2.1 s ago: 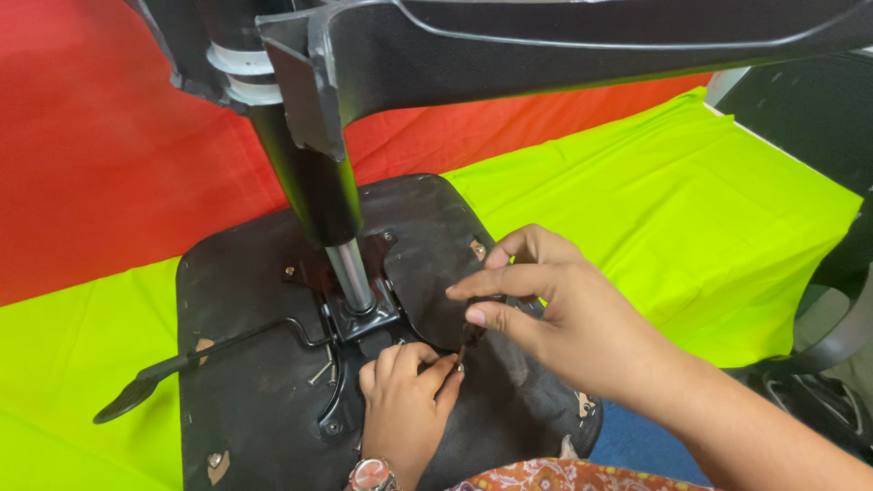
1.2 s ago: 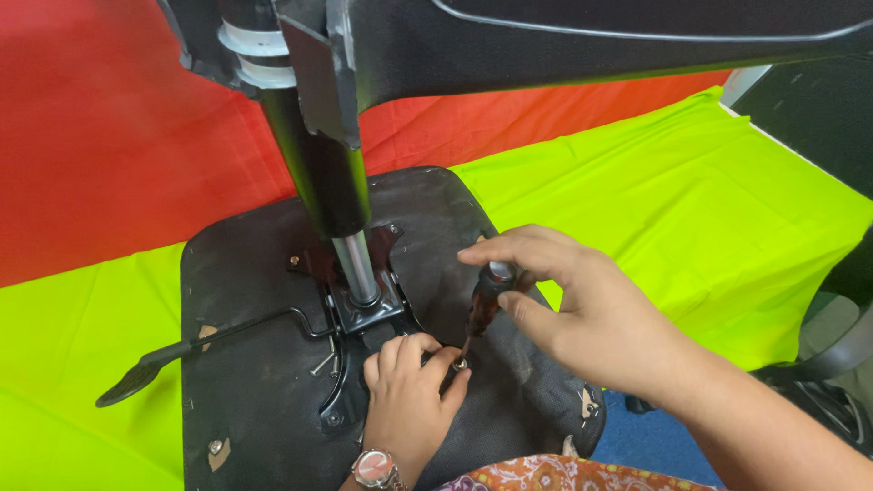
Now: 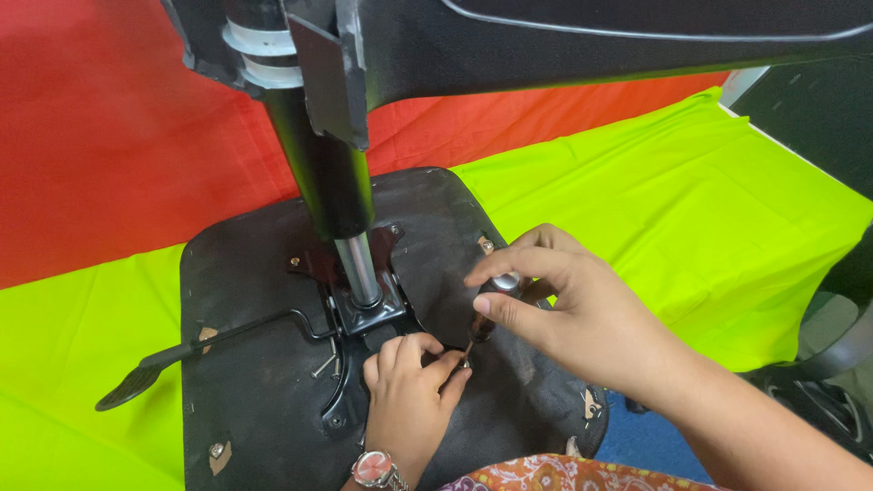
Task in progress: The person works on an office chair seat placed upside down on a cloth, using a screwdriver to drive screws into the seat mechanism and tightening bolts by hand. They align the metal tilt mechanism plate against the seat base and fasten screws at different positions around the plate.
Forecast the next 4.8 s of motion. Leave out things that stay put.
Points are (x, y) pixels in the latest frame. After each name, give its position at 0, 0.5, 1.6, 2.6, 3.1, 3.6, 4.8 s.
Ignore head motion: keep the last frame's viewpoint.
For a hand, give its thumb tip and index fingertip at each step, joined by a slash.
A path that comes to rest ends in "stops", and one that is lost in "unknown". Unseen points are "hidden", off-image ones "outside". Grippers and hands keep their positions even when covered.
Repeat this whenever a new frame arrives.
black and red screwdriver: (487, 312) (480, 315) (474, 310) (552, 287) (551, 301) (532, 302) (560, 273)
silver bolt: (465, 363) (463, 361) (465, 362) (470, 368) hidden hidden (454, 343)
left hand: (468, 374)/(461, 359) (464, 370)/(459, 357) (465, 369)/(458, 358) (476, 374)/(468, 355) (477, 363)/(460, 353) (474, 356)/(455, 346) (412, 342)/(398, 341)
right hand: (485, 308)/(471, 280) (483, 320)/(460, 287) (468, 328)/(458, 284) (570, 275)/(557, 243) (555, 307)/(538, 272) (526, 322)/(507, 287) (551, 254)/(544, 208)

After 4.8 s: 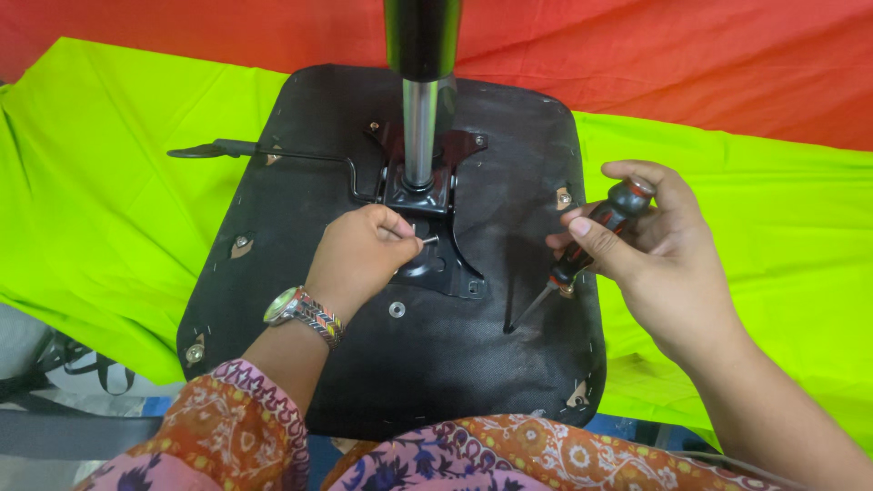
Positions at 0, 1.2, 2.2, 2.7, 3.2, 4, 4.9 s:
black and red screwdriver: (584, 248) (265, 188) (186, 165) (160, 173) (168, 169) (132, 162) (98, 155)
silver bolt: (428, 240) hidden hidden (374, 231) stops
silver bolt: (241, 241) (241, 241) (221, 230) (224, 238) (224, 238) (219, 236) (215, 236)
left hand: (416, 246)/(406, 240) (249, 262)/(222, 221) (225, 240)/(228, 228) (235, 251)/(236, 240) (228, 250)/(232, 240) (232, 251)/(233, 242) (238, 256)/(229, 246)
right hand: (582, 222)/(607, 175) (260, 177)/(273, 122) (179, 158)/(201, 125) (157, 173)/(157, 152) (154, 189)/(152, 177) (89, 178)/(106, 135) (60, 171)/(93, 133)

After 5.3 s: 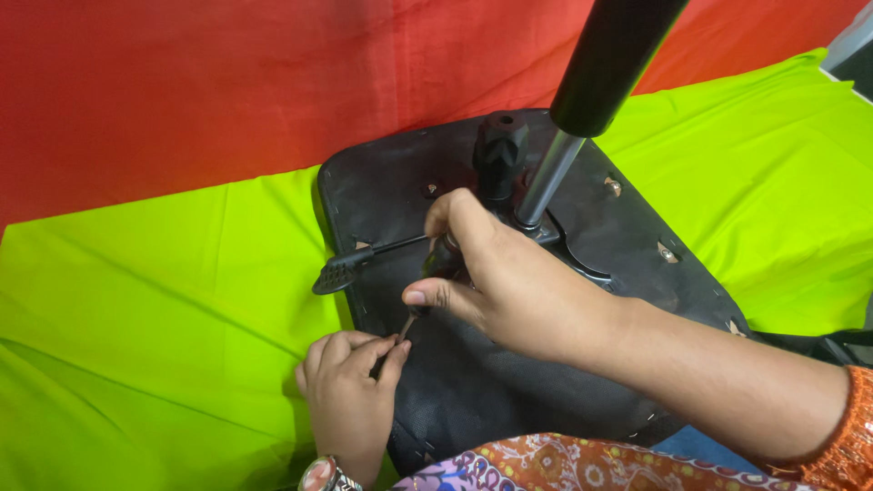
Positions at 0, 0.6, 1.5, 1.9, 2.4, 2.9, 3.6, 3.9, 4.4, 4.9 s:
black and red screwdriver: (431, 280) (417, 290) (402, 305) (402, 291) stops
right hand: (411, 302)/(440, 238) (414, 327)/(409, 277) (410, 317)/(363, 288) (401, 310)/(359, 269) (396, 313)/(356, 267) (401, 306)/(366, 260) (397, 322)/(368, 261) (424, 304)/(372, 249) (403, 309)/(374, 256) (390, 317)/(363, 269)

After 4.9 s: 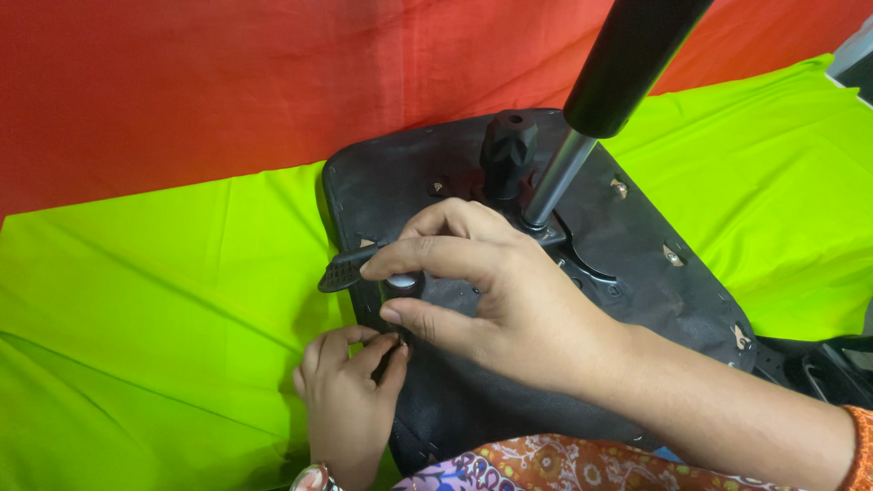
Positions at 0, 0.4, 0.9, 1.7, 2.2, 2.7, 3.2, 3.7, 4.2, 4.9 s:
right hand: (396, 321)/(369, 272) (401, 320)/(371, 262) (395, 324)/(370, 273) (413, 330)/(367, 280) (428, 314)/(393, 242) (424, 315)/(379, 263) (423, 309)/(387, 243) (427, 311)/(397, 250) (436, 297)/(403, 238) (415, 324)/(384, 279)

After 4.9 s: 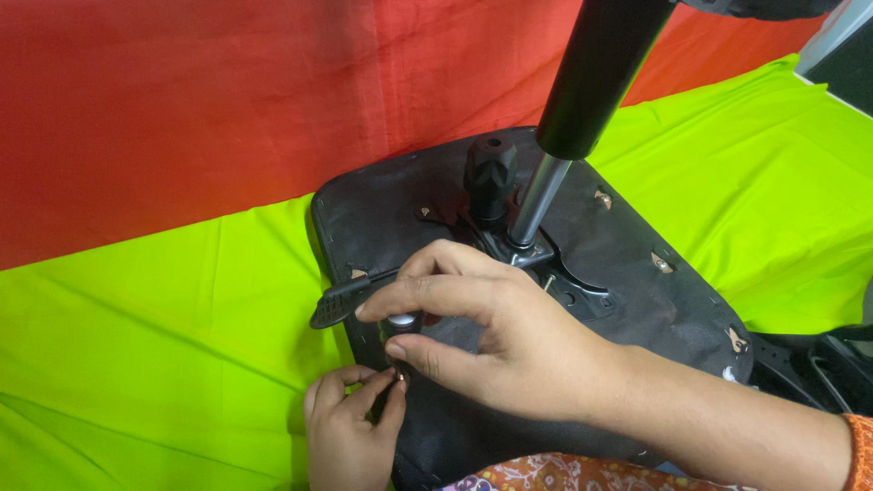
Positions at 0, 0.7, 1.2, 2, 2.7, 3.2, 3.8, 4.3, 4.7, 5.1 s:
right hand: (403, 356)/(370, 315) (413, 332)/(377, 280) (414, 342)/(375, 278) (411, 336)/(379, 289) (398, 350)/(375, 292) (401, 369)/(381, 327) (410, 338)/(370, 289) (424, 339)/(384, 284) (419, 338)/(377, 286) (413, 340)/(383, 269)

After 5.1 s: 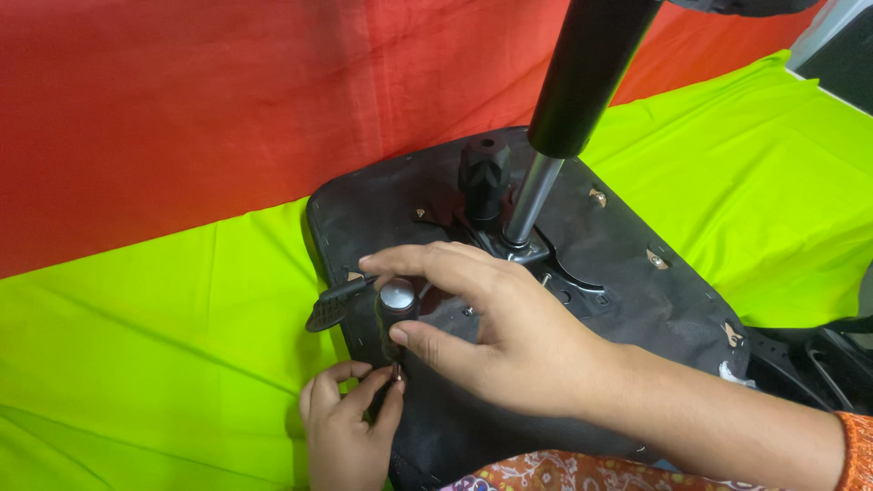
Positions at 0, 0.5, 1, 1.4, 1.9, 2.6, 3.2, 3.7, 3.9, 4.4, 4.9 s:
black and red screwdriver: (397, 319) (403, 322) (411, 316) (399, 324) (402, 323) (407, 326) (409, 327) (411, 334) (420, 320) (414, 321) (407, 322)
right hand: (403, 341)/(371, 269) (409, 335)/(379, 281) (429, 320)/(395, 270) (415, 342)/(381, 286) (412, 340)/(380, 287) (406, 361)/(378, 308) (414, 357)/(384, 321) (412, 365)/(382, 323) (431, 340)/(396, 285) (419, 340)/(383, 279) (424, 341)/(382, 283)

